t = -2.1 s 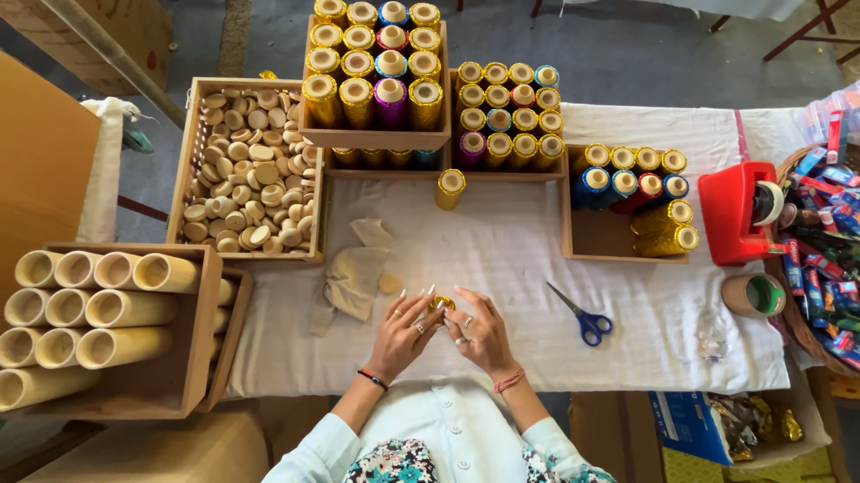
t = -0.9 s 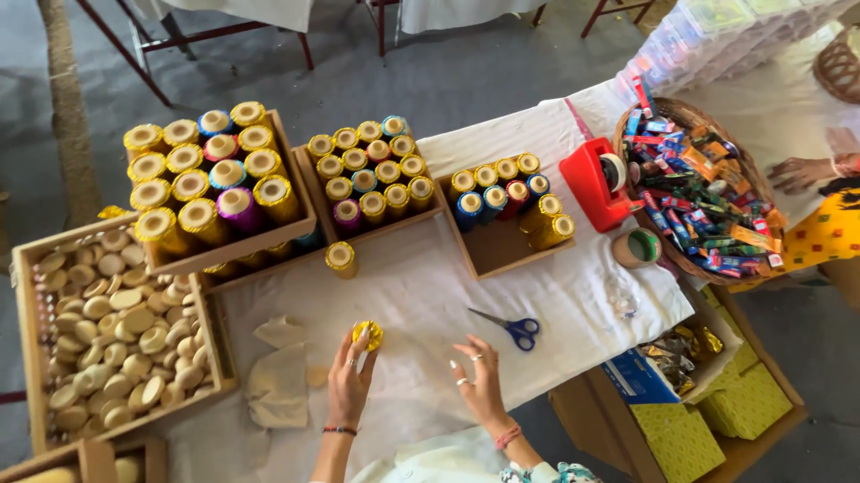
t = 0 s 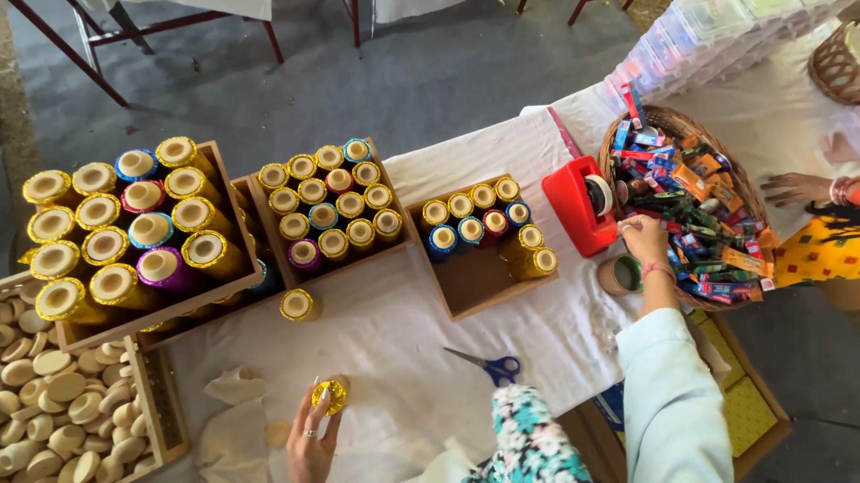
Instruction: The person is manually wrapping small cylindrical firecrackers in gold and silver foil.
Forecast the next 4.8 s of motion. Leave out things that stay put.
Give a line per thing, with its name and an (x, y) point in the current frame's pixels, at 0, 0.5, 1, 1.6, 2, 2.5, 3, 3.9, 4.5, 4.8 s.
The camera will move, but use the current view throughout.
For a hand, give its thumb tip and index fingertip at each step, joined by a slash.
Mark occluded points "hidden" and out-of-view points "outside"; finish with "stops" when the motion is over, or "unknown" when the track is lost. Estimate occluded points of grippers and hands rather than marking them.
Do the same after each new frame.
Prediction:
gold foil-wrapped tube: (331, 394) (329, 392) (331, 393) (331, 405) (320, 414) (321, 413) (326, 412) (326, 412) (319, 423) (322, 421)
left hand: (340, 409)/(326, 392) (337, 407)/(325, 391) (338, 406)/(324, 390) (344, 413)/(331, 395) (340, 420)/(323, 408) (339, 423)/(322, 412) (340, 422)/(321, 410) (342, 420)/(304, 402) (339, 426)/(304, 405) (338, 424)/(307, 399)
right hand: (623, 223)/(624, 222) (626, 225)/(624, 224) (622, 242)/(638, 237) (439, 367)/(455, 352) (346, 392)/(355, 379) (334, 405)/(347, 387) (341, 395)/(361, 390) (338, 395)/(357, 394) (336, 430)/(337, 401) (331, 441)/(321, 418)

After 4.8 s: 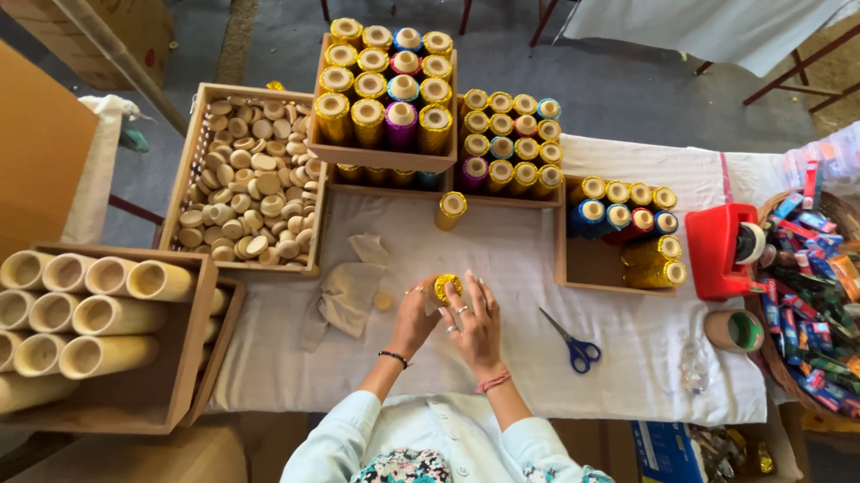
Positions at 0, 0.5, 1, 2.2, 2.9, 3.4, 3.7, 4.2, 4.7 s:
gold foil-wrapped tube: (447, 288) (465, 312) (454, 307) (473, 302) (473, 302) (459, 299) stops
round wooden cap: (383, 301) (383, 301) (383, 301) hidden (487, 300) (467, 301) stops
left hand: (443, 308)/(434, 273) (464, 330)/(457, 294) (462, 307)/(452, 290) (472, 312)/(478, 295) (451, 310)/(444, 280) (465, 319)/(461, 285) stops
right hand: (445, 309)/(450, 284) (480, 293)/(462, 293) (479, 313)/(487, 291) (474, 332)/(499, 305) (483, 311)/(494, 287) (462, 313)/(465, 288) stops

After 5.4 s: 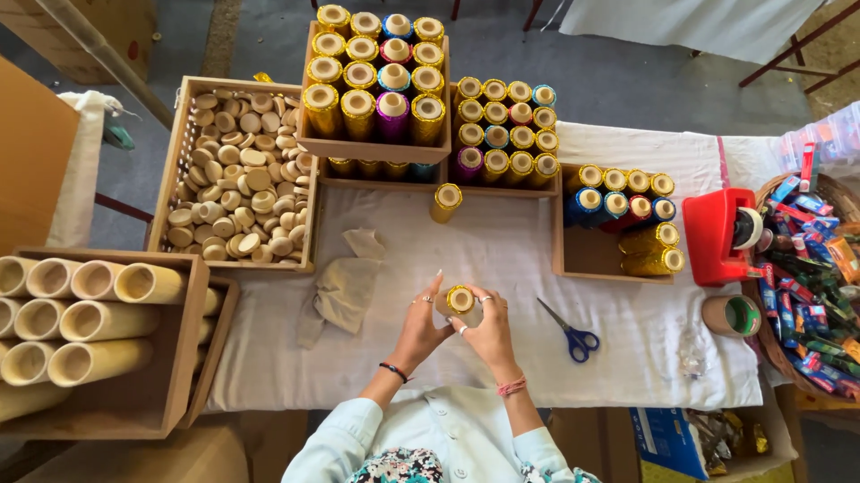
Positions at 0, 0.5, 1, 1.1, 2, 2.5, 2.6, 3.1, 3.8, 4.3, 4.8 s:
gold foil-wrapped tube: (460, 302) (480, 211) (469, 199) (469, 199) (477, 202) stops
round wooden cap: (460, 299) (483, 203) (471, 191) (472, 191) (483, 194) stops
plain cardboard tube: (98, 361) (98, 361) (98, 361) (98, 361) (98, 361) (98, 361) (98, 361) (98, 361) (112, 367) (321, 334) (449, 291)
left hand: (457, 325)/(441, 275) (428, 310)/(423, 306) (420, 307)/(422, 303) (421, 306)/(422, 302) (418, 332)/(416, 324) (378, 428)/(377, 419) (357, 477)/(353, 465) outside (139, 371)/(95, 380) (323, 352)/(318, 366) (445, 305)/(438, 282)
right hand: (452, 321)/(467, 285) (473, 223)/(491, 203) (468, 212)/(483, 194) (469, 213)/(483, 194) (481, 331)/(489, 307) (484, 321)/(484, 294) (481, 323)/(482, 295) (485, 317)/(489, 297) (495, 326)/(499, 303) (499, 350)/(504, 325) (499, 345)/(504, 320)

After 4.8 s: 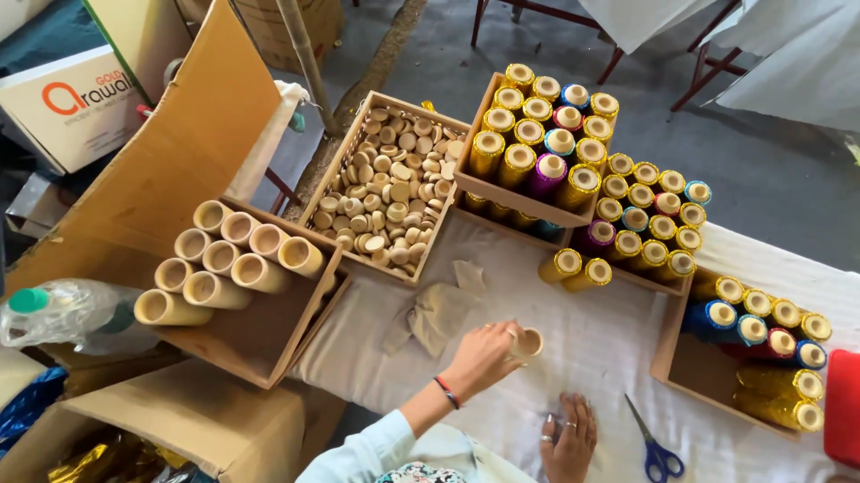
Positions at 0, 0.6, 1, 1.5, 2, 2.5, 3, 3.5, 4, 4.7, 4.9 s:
round wooden cap: hidden hidden (461, 280) (497, 390) (494, 371) (501, 371) (509, 371) (509, 371) (509, 371) hidden hidden
off-white cloth rag: (435, 317) (435, 317) (435, 317) (435, 317) (435, 317) (435, 317) (435, 317) (496, 410) (569, 395) (554, 336) (568, 354)
left hand: (514, 359)/(515, 335) (423, 212)/(425, 213) (434, 283)/(433, 285) (485, 373)/(486, 382) (481, 370)/(489, 359) (515, 357)/(511, 319) (470, 364)/(474, 326) (494, 395)/(499, 393) (503, 381)/(509, 357) (530, 351)/(552, 349) (537, 361)/(545, 345)
right hand: (551, 419)/(565, 396) (546, 414)/(562, 393) (542, 416)/(558, 395) (544, 416)/(558, 394) (541, 415)/(556, 394) (545, 416)/(561, 396) (543, 418)/(559, 397) (488, 416)/(511, 378) (572, 417)/(574, 402) (535, 396)/(542, 355) (564, 378)/(566, 357)

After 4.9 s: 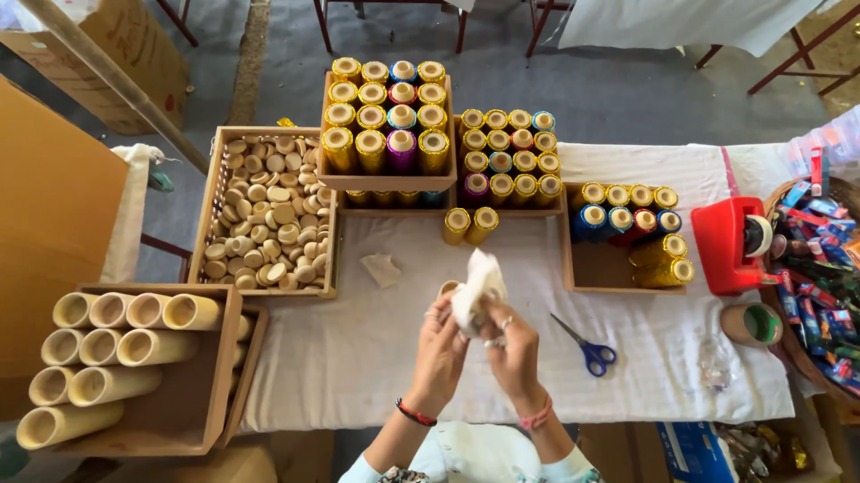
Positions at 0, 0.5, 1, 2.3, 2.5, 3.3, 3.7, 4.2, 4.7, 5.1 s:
plain cardboard tube: (450, 290) (450, 290) (450, 290) (450, 290) (450, 290) (450, 290) (450, 290) (467, 312) (466, 352) (469, 339)
off-white cloth rag: (478, 293) (513, 289) (492, 300) (521, 292) (506, 317) (521, 293) (509, 286) (487, 297) (505, 311) (512, 296)
left hand: (460, 311)/(463, 294) (486, 319)/(487, 293) (477, 331)/(482, 302) (478, 328)/(479, 314) (476, 319)/(480, 307) (478, 317)/(489, 304) (407, 329)/(399, 307) (475, 338)/(450, 296) (494, 365)/(508, 331) (486, 361)/(500, 334)
right hand: (485, 315)/(482, 295) (497, 335)/(519, 312) (488, 343)/(503, 321) (507, 323)/(505, 306) (506, 331)/(504, 309) (493, 341)/(492, 308) (513, 293)/(525, 275) (495, 299)/(491, 291) (508, 329)/(510, 317) (519, 306)/(515, 297)

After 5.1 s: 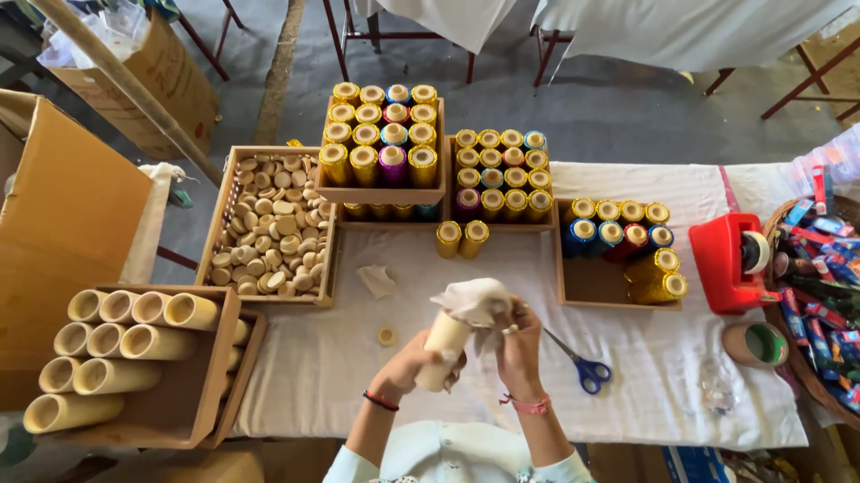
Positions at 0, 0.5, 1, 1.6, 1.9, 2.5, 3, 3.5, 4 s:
plain cardboard tube: (442, 349) (434, 321) (449, 309) (457, 325) (442, 317) (456, 314) (464, 329) (447, 333) (457, 348)
off-white cloth rag: (474, 303) (437, 305) (441, 342) (458, 322) (444, 313) (461, 332) (481, 333) (448, 370) (473, 378)
left hand: (454, 368)/(471, 344) (430, 303)/(434, 284) (442, 320)/(439, 302) (454, 326)/(454, 311) (430, 309)/(441, 290) (434, 305)/(432, 281) (472, 315)/(463, 303) (451, 301)/(442, 277) (456, 304)/(441, 255)
right hand: (489, 316)/(487, 308) (460, 334)/(461, 289) (442, 335)/(470, 291) (468, 299)/(483, 258) (447, 329)/(460, 284) (480, 307)/(458, 308) (477, 321)/(468, 317) (443, 356)/(449, 320) (455, 364)/(436, 346)

